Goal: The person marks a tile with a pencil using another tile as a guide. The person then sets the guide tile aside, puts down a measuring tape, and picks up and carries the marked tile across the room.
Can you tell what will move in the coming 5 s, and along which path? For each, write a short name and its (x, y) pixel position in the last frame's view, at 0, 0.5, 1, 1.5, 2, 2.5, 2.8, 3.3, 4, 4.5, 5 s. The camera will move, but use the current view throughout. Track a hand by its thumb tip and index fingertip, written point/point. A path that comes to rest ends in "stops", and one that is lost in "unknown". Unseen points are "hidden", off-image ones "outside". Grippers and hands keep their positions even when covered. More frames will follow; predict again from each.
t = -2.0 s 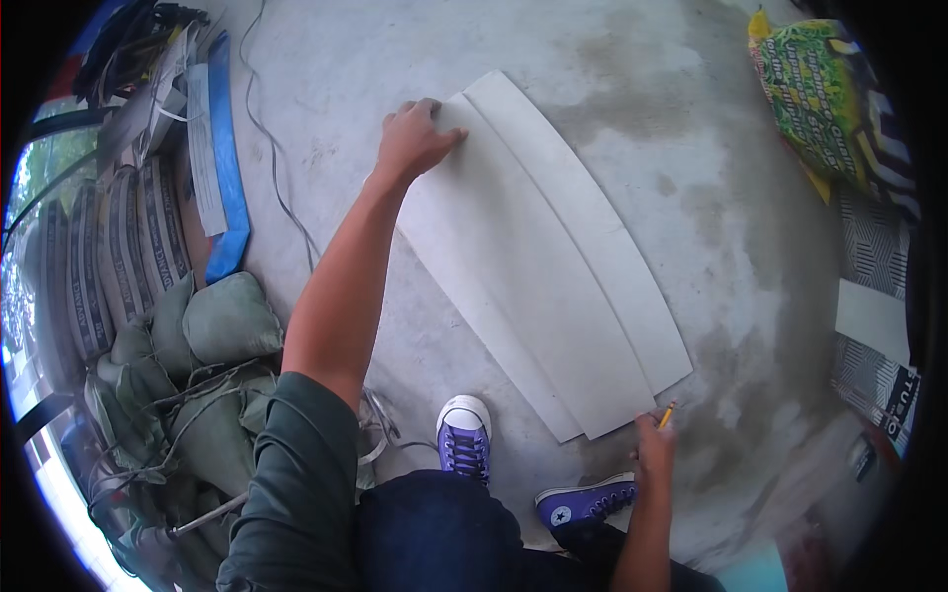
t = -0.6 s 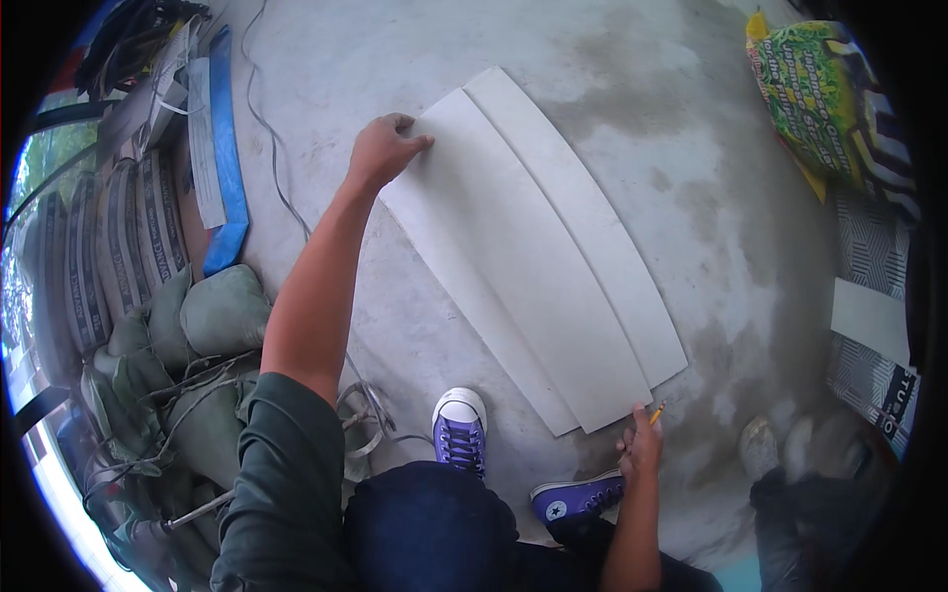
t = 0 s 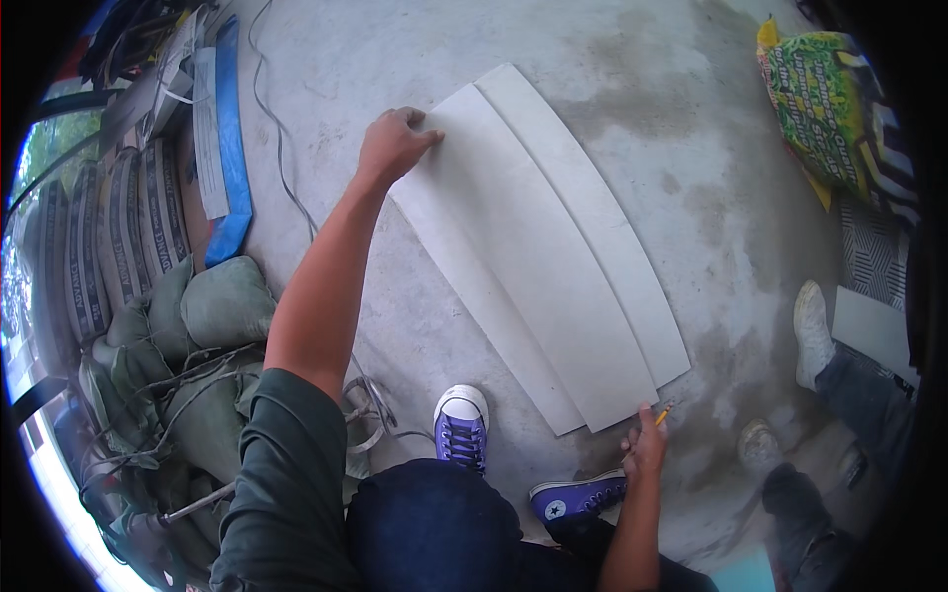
left hand: (437, 130)/(418, 116) (453, 114)/(432, 96) (467, 105)/(450, 90) (465, 106)/(450, 91) (435, 127)/(416, 116) (437, 127)/(418, 116) (438, 126)/(420, 116) (456, 111)/(443, 94) (472, 99)/(458, 88) stops

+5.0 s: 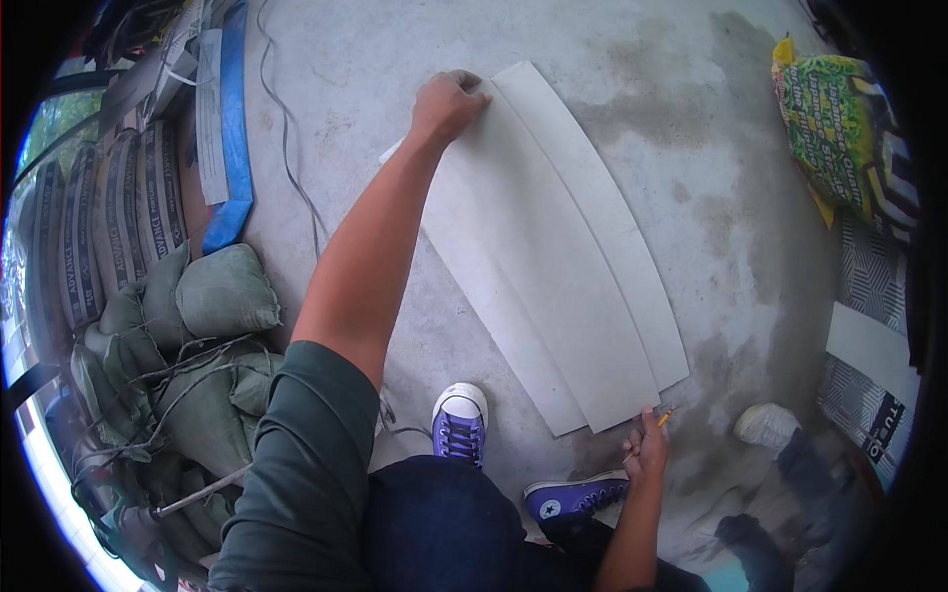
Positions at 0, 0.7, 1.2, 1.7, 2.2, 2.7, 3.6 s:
left hand: (485, 91)/(471, 80) (442, 120)/(424, 114) (443, 119)/(430, 116) (491, 94)/(476, 79) stops

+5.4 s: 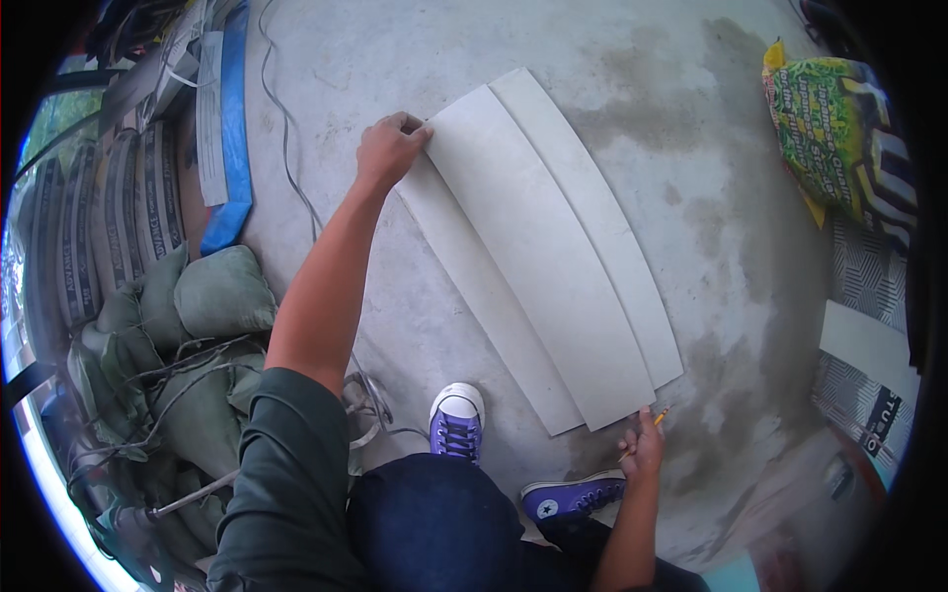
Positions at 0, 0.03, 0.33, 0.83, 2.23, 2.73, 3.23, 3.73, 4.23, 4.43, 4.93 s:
narrow white guide tile: (536, 256) (535, 256) (538, 257) (536, 256) (532, 259) (522, 258) (519, 257) (520, 258) (524, 256) (523, 254) (517, 242)
yellow pencil: (658, 420) (657, 420) (658, 419) (658, 421) (668, 271) (616, 250) (629, 261) (615, 259) (610, 247) (593, 213) (517, 105)
left hand: (428, 128)/(418, 126) (428, 128)/(417, 126) (428, 126)/(418, 127) (464, 112)/(450, 100) (482, 112)/(466, 88) (481, 114)/(464, 88) (479, 113)/(462, 87) (480, 115)/(459, 87) (482, 115)/(464, 89) (484, 116)/(465, 89) (489, 119)/(470, 93)
right hand: (646, 404)/(644, 406) (646, 404)/(644, 406) (647, 404)/(645, 406) (647, 406)/(642, 408) (678, 257)/(659, 261) (614, 245)/(608, 238) (626, 256)/(620, 250) (615, 256)/(609, 247) (608, 244)/(601, 235) (590, 210)/(582, 204) (514, 102)/(514, 99)

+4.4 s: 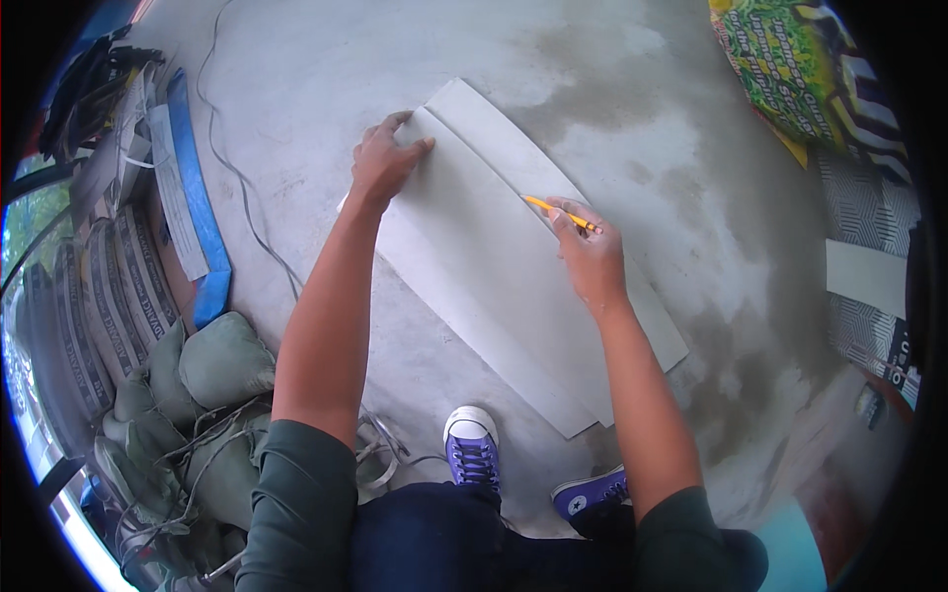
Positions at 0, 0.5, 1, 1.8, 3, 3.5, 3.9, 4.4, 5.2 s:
narrow white guide tile: (501, 266) (490, 258) (487, 258) (496, 265) (503, 270) (501, 270) (498, 268) (503, 271) (518, 278)
yellow pencil: (560, 213) (457, 119) (453, 116) (551, 209) (602, 272) (603, 269) (707, 343) (652, 403) (666, 416)
right hand: (555, 212)/(547, 206) (453, 118)/(453, 113) (449, 116)/(448, 109) (550, 209)/(545, 202) (599, 274)/(592, 259) (603, 271)/(596, 260) (713, 322)/(694, 332) (631, 396)/(642, 389) (646, 406)/(652, 398)

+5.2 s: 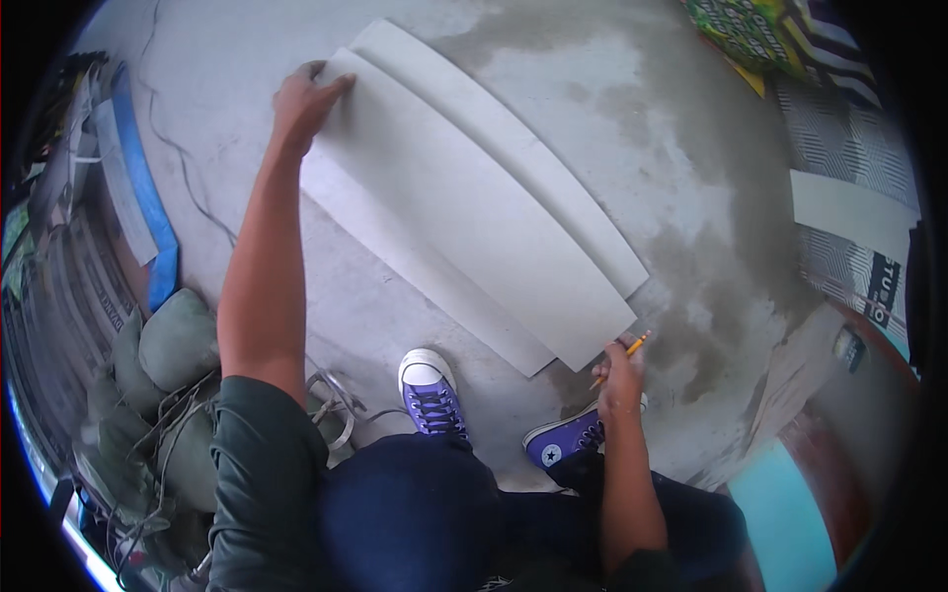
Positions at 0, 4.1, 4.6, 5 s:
narrow white guide tile: (452, 207) hidden (575, 263) (490, 244)
yellow pencil: (633, 349) hidden (834, 271) (652, 198)
left hand: (352, 70)/(325, 62) (398, 167)/(454, 162) (305, 234)/(331, 228) (265, 289)/(273, 284)

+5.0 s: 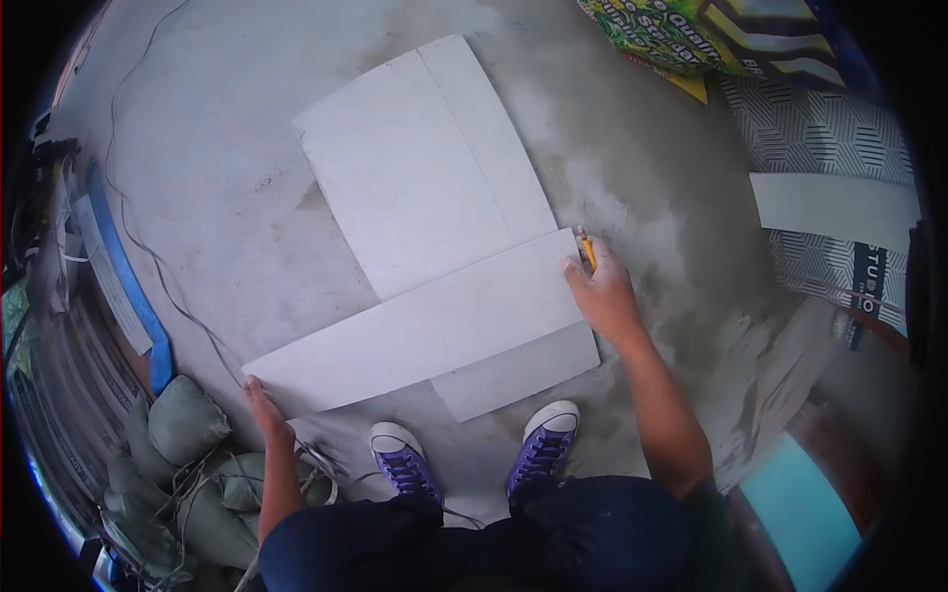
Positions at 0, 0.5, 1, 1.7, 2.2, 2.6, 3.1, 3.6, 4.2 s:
narrow white guide tile: (432, 321) (421, 312) (421, 313) (421, 312) (419, 313) (417, 312) stops
yellow pencil: (588, 250) (570, 240) (571, 244) (571, 246) (569, 248) (565, 246) (574, 300) stops
right hand: (570, 260)/(584, 240) (559, 249)/(564, 225) (564, 250)/(564, 223) (563, 251)/(563, 221) (563, 252)/(561, 223) (562, 253)/(561, 223) (566, 299)/(570, 277) stops

